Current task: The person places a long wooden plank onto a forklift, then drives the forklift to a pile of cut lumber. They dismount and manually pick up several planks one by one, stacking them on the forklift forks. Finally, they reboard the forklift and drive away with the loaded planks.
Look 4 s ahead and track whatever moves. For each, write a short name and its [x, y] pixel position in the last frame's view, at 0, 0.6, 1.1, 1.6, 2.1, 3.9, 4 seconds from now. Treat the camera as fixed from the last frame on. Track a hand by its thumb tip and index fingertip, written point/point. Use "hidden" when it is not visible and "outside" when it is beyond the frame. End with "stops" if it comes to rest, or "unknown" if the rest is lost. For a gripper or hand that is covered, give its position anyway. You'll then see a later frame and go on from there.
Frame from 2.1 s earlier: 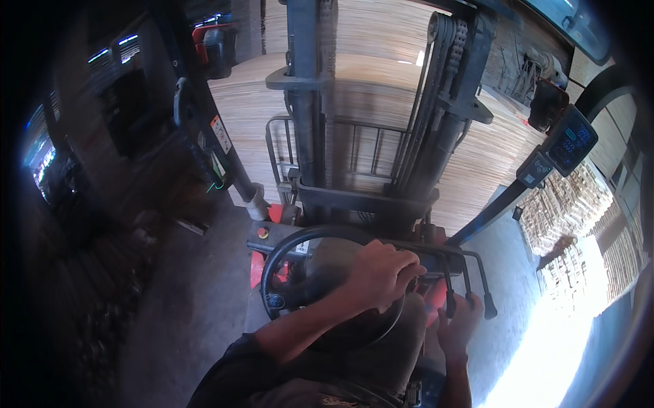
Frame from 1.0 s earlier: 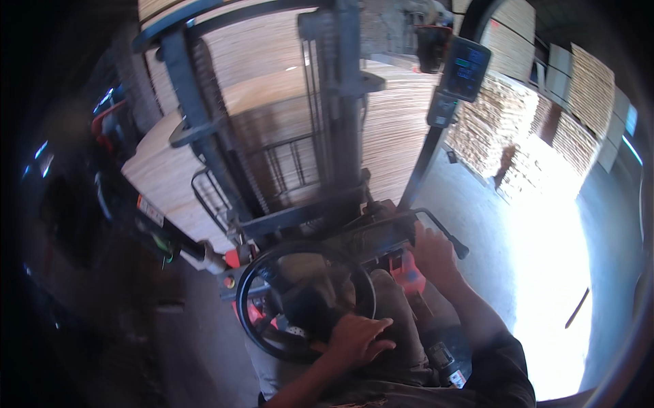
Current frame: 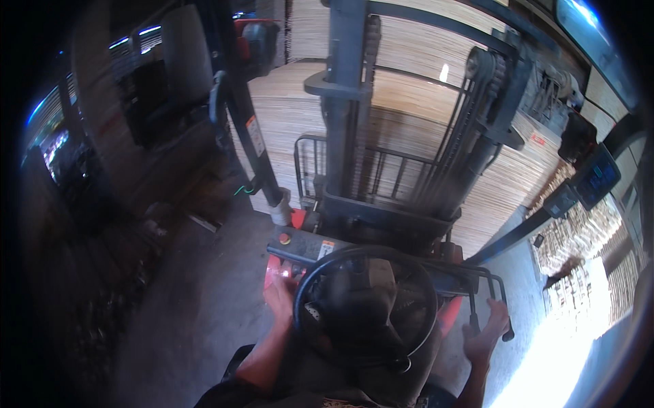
red forklift: [368, 255] [376, 262] [405, 275] [405, 275] [405, 275] [372, 264] [372, 264]
left hand: [276, 274]/[290, 284] [305, 282]/[303, 284] [327, 264]/[323, 263] [325, 262]/[321, 258] [301, 283]/[298, 290] [312, 291]/[307, 292] [314, 289]/[308, 291]
right hand: [467, 322]/[493, 301] [482, 299]/[501, 275] [483, 349]/[483, 349] [487, 347]/[487, 347] [505, 331]/[509, 320] [475, 339]/[478, 337] [476, 338]/[478, 336]

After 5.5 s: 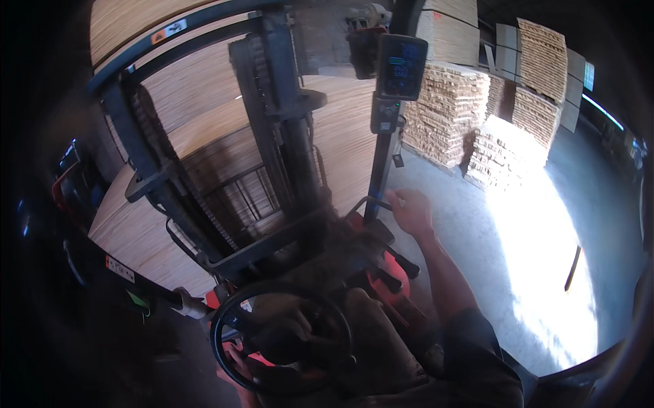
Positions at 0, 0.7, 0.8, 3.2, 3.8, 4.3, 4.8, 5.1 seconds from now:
black steering wheel: [282, 339] [282, 339] [282, 339] [282, 339] [282, 339] [282, 339] [278, 339] [267, 335]
red forklift: [291, 280] [266, 295] [266, 295] [298, 275] [295, 287] [262, 307] [283, 289] [302, 275]
left hand: [228, 345]/[233, 350] [241, 350]/[242, 353] [242, 350]/[242, 353] [228, 344]/[233, 351] [228, 344]/[234, 349] [243, 362]/[244, 359] [335, 382]/[310, 358] [345, 375]/[333, 364]
right hand: [387, 194]/[393, 197] [405, 261]/[409, 241] [401, 274]/[405, 251] [378, 275]/[387, 255] [355, 263]/[361, 221] [363, 256]/[362, 220] [374, 288]/[380, 259] [343, 271]/[356, 233]

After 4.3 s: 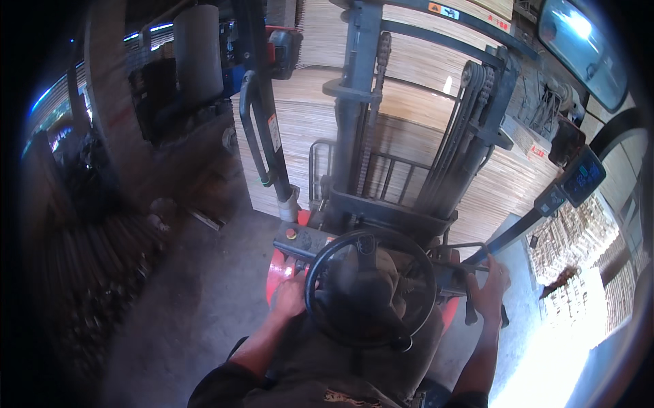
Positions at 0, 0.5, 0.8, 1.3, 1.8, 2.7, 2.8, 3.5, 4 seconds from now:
black steering wheel: [371, 289] [366, 287] [356, 277] [318, 298] [189, 363] [181, 401] outside [118, 381] [118, 381]
red forklift: [368, 255] [391, 258] [404, 255] [384, 266] [253, 342] [153, 343] [128, 351] [170, 347] [212, 328]
left hand: [311, 281]/[310, 278] [382, 350]/[384, 318] [381, 353]/[381, 338] [321, 313]/[308, 322] outside unknown
right hand: [471, 281]/[490, 257] [459, 309]/[481, 292] [457, 279]/[483, 261] [427, 323]/[469, 307] outside unknown

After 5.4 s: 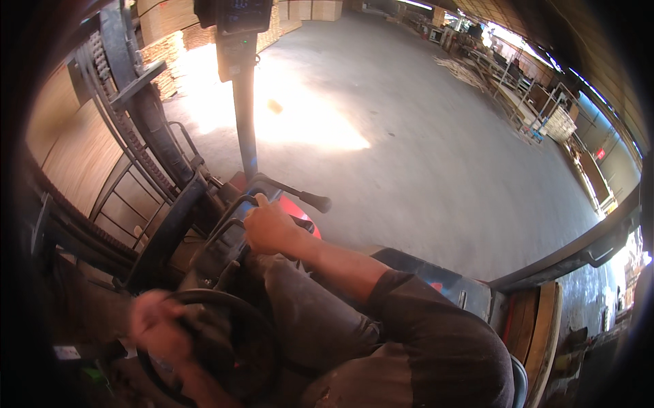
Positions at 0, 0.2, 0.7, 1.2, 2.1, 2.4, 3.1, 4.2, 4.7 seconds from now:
black steering wheel: [209, 347] [193, 318] [175, 267] [191, 294] hidden hidden hidden hidden hidden
red forklift: [204, 275] [195, 251] [147, 256] outside stops
left hand: [164, 308]/[172, 313] [261, 321]/[259, 324] [131, 318]/[140, 312] [158, 378]/[154, 379] outside outside outside outside outside
right hand: [246, 234]/[257, 225] [234, 224]/[246, 216] [221, 188]/[224, 180] [198, 225]/[201, 214] [57, 325]/[54, 311] [59, 322]/[56, 308] [96, 369]/[92, 360] outside unknown

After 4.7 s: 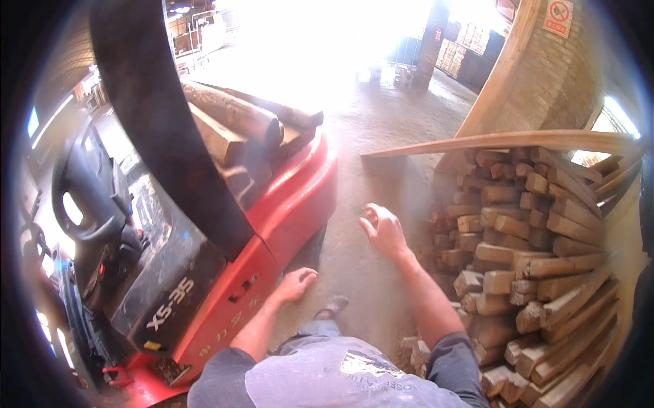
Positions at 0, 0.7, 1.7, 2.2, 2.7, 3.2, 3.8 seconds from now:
rough wooden beam: [264, 105] [267, 104] [539, 262] hidden hidden hidden hidden
rounded wooden beam: [233, 112] [233, 112] [233, 112] [233, 112] [233, 112] [235, 109] [392, 196]
left hand: [315, 277]/[315, 274] [327, 188]/[339, 194] [551, 259]/[552, 250] [511, 261]/[510, 247] [341, 243]/[336, 248] [336, 214]/[333, 211] [382, 161]/[409, 153]
right hand: [362, 222]/[370, 207] [309, 137]/[322, 115] [407, 328]/[431, 333] [458, 353]/[452, 355] [335, 185]/[347, 169] [268, 131]/[282, 122] [436, 328]/[448, 312]

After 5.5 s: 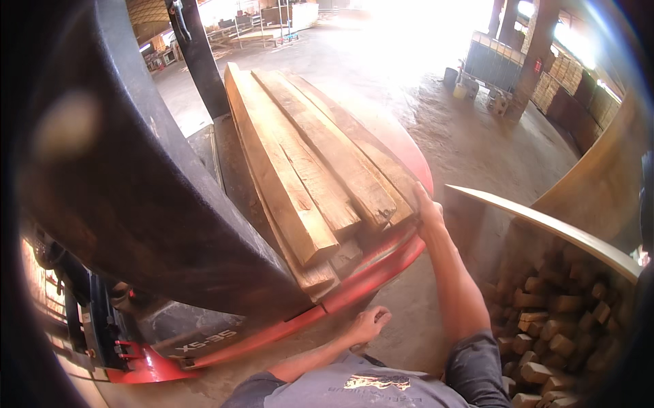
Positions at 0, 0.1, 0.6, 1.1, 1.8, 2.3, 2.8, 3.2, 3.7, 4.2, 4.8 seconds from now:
brown wooden beam: [360, 138] [369, 145] [444, 258] [468, 315] hidden hidden hidden hidden hidden hidden hidden
light wooden beam: [373, 178] [373, 178] [373, 178] [373, 178] [373, 178] [373, 178] [373, 178] [373, 178] [376, 154] [421, 291] [495, 390]
left hand: [390, 316]/[387, 313] [401, 310]/[400, 309] [412, 223]/[429, 224] [476, 302]/[472, 291] unknown
right hand: [420, 183]/[416, 192] [433, 200]/[425, 204] [509, 339]/[500, 332] outside/[465, 403] unknown

